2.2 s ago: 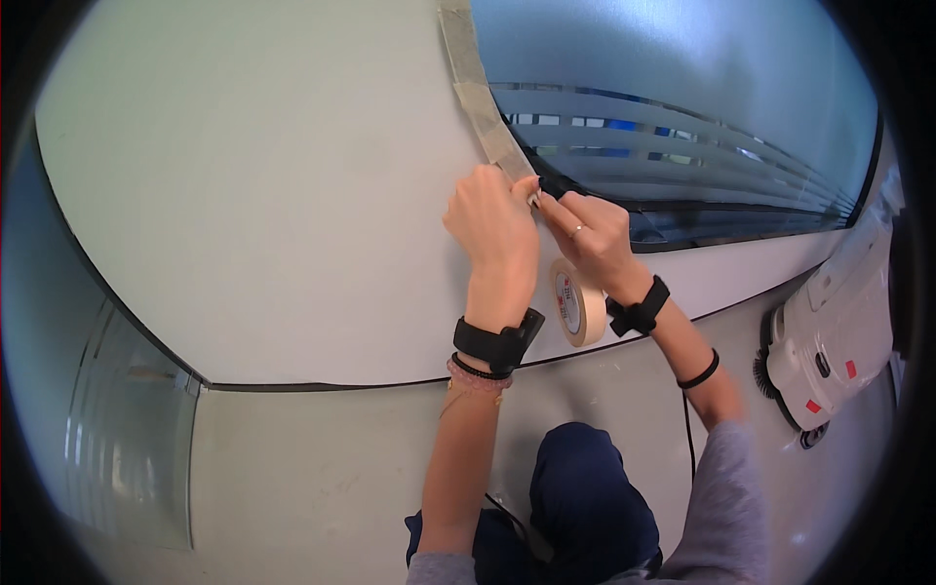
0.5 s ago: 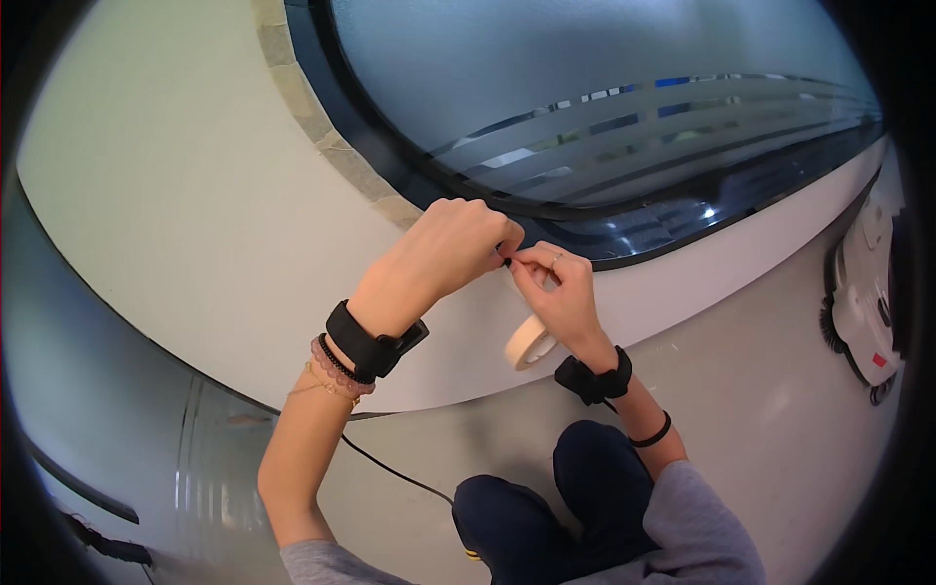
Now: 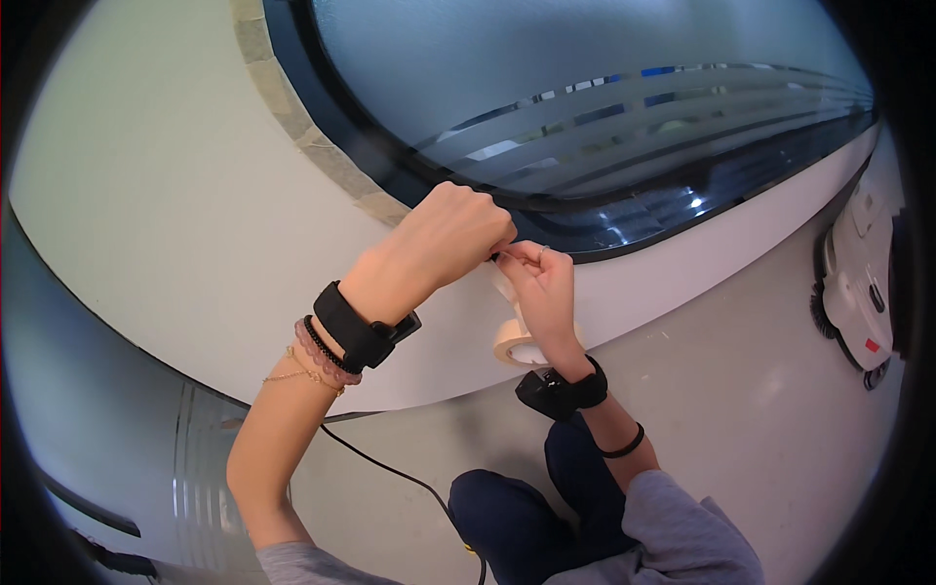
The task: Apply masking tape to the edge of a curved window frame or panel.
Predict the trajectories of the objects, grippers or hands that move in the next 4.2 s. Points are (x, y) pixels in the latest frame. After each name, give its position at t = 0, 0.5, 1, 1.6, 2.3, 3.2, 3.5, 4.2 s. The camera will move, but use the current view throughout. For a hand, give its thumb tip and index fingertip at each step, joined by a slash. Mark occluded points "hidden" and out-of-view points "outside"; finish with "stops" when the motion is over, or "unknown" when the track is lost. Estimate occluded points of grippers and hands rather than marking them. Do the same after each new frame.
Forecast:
roll of beige masking tape: (519, 344) (512, 336) (505, 338) (515, 344) (503, 325) (546, 387) (561, 390) (568, 383)
left hand: (480, 240)/(472, 245) (489, 244)/(479, 242) (478, 247)/(470, 240) (462, 252)/(453, 256) (458, 255)/(458, 255) (407, 233)/(436, 172) (420, 282)/(410, 227) (537, 355)/(529, 295)
right hand: (500, 251)/(493, 254) (507, 263)/(503, 257) (500, 264)/(497, 258) (496, 262)/(500, 263) (495, 257)/(493, 255) (544, 332)/(537, 333) (560, 338)/(552, 339) (565, 329)/(552, 327)

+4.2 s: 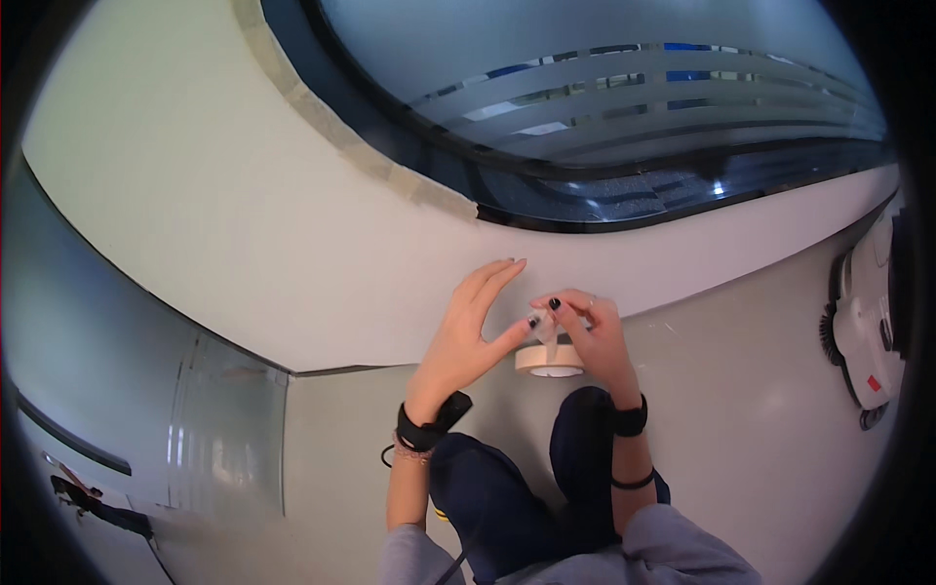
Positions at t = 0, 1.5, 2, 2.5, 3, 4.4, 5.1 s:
roll of beige masking tape: (550, 360) (489, 393) (449, 342) (428, 363) (455, 399) (460, 379) (551, 365)
left hand: (521, 325)/(519, 262) (479, 340)/(501, 352) (449, 337)/(445, 325) (412, 351)/(409, 345) (424, 358)/(420, 349) (420, 349)/(415, 331) (444, 289)/(440, 283)
right hand: (554, 302)/(541, 298) (494, 293)/(504, 225) (465, 330)/(464, 244) (472, 318)/(444, 295) (458, 373)/(445, 366) (453, 350)/(438, 291) (562, 388)/(567, 365)

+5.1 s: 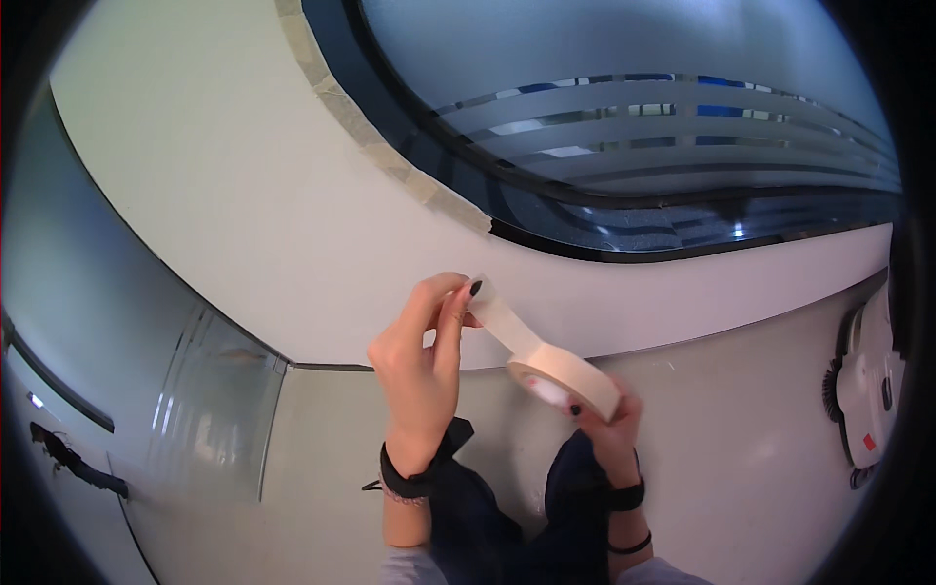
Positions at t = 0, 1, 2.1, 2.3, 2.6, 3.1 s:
roll of beige masking tape: (563, 382) (603, 323) (602, 333) stops
left hand: (467, 288)/(465, 281) (472, 230)/(470, 223) (474, 236)/(469, 238) (474, 236)/(468, 238) (473, 235)/(466, 237) (479, 226)/(432, 224)
right hand: (569, 410)/(578, 387) (599, 351)/(612, 337) (599, 357)/(609, 341) stops

